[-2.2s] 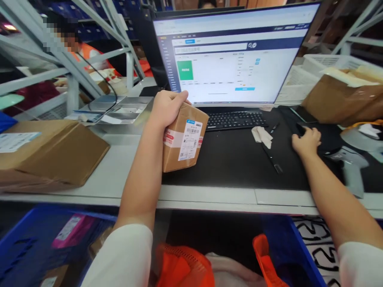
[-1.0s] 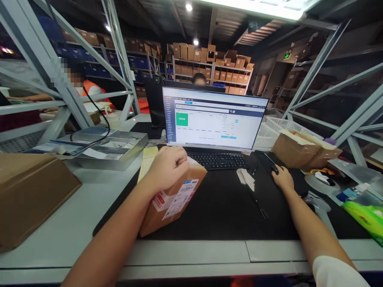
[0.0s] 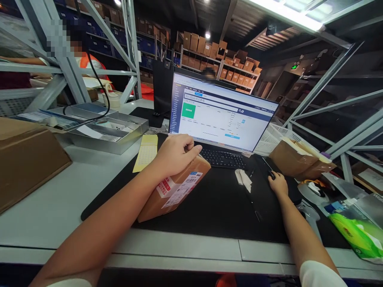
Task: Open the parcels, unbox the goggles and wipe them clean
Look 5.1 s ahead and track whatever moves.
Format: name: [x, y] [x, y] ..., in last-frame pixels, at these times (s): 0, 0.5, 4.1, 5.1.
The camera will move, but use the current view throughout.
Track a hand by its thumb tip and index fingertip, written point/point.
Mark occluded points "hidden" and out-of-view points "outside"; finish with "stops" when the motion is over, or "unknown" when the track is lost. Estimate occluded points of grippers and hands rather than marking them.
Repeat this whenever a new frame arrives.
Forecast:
small taped cardboard parcel: [177, 186] [177, 185] [216, 186] [213, 184]
left hand: [199, 146]/[187, 153] [200, 146]/[188, 153] [199, 191]/[201, 175] [198, 207]/[196, 170]

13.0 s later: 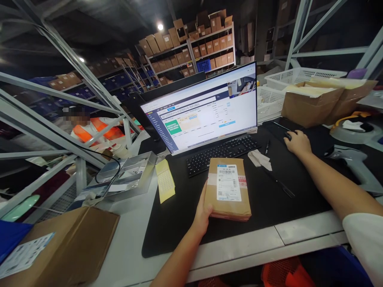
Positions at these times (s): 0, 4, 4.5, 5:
small taped cardboard parcel: [227, 188] hidden hidden [150, 174]
black computer mouse: [291, 138] [294, 137] [295, 137] [303, 133]
right hand: [285, 137]/[288, 133] [290, 137]/[291, 132] [291, 137]/[291, 132] [297, 131]/[298, 127]

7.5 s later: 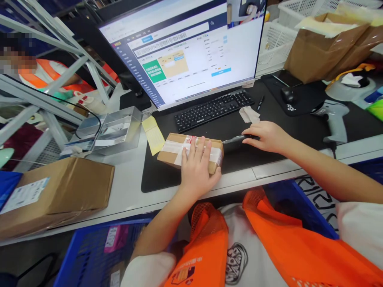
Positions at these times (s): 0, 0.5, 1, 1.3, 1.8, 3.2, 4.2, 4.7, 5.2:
small taped cardboard parcel: [190, 153] [173, 175] [164, 169] [191, 149] [191, 149] [191, 150] [199, 149] stops
black utility knife: [238, 139] [214, 131] [187, 133] [222, 135] [234, 153] [243, 108] [203, 141] [198, 149] [193, 156]
left hand: [216, 167]/[211, 141] [153, 187]/[140, 171] [126, 166]/[137, 164] [167, 131]/[173, 133] [219, 163]/[203, 142] [216, 160]/[204, 144] [196, 171]/[199, 162] stops
right hand: [244, 140]/[243, 135] [216, 134]/[215, 138] [191, 141]/[196, 149] [227, 146]/[225, 150] [241, 155]/[237, 151] [244, 113]/[241, 112] [211, 142]/[209, 138] [207, 149]/[204, 143] [202, 157]/[199, 151]

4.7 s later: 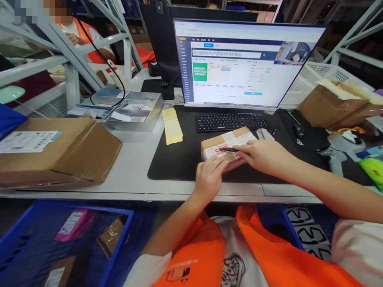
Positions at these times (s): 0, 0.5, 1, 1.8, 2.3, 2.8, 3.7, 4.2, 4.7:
small taped cardboard parcel: [228, 150] [229, 149] [229, 149] [234, 150] [231, 153] [230, 150] [229, 147] [233, 147] [252, 139]
black utility knife: [231, 150] [228, 155] [240, 150] [285, 139] [273, 140] hidden hidden hidden hidden
left hand: [219, 169]/[227, 163] [220, 169]/[228, 160] [220, 170]/[229, 162] [232, 154]/[230, 154] [236, 139]/[241, 131] [223, 125]/[224, 125] [205, 168]/[199, 161] [218, 178]/[198, 144] [238, 169]/[232, 152]
right hand: [240, 152]/[234, 146] [235, 158]/[228, 152] [247, 153]/[242, 149] [285, 139]/[285, 139] [251, 142]/[246, 133] [250, 149]/[245, 130] [263, 144]/[254, 149] [267, 133]/[260, 137] [269, 170]/[260, 150]

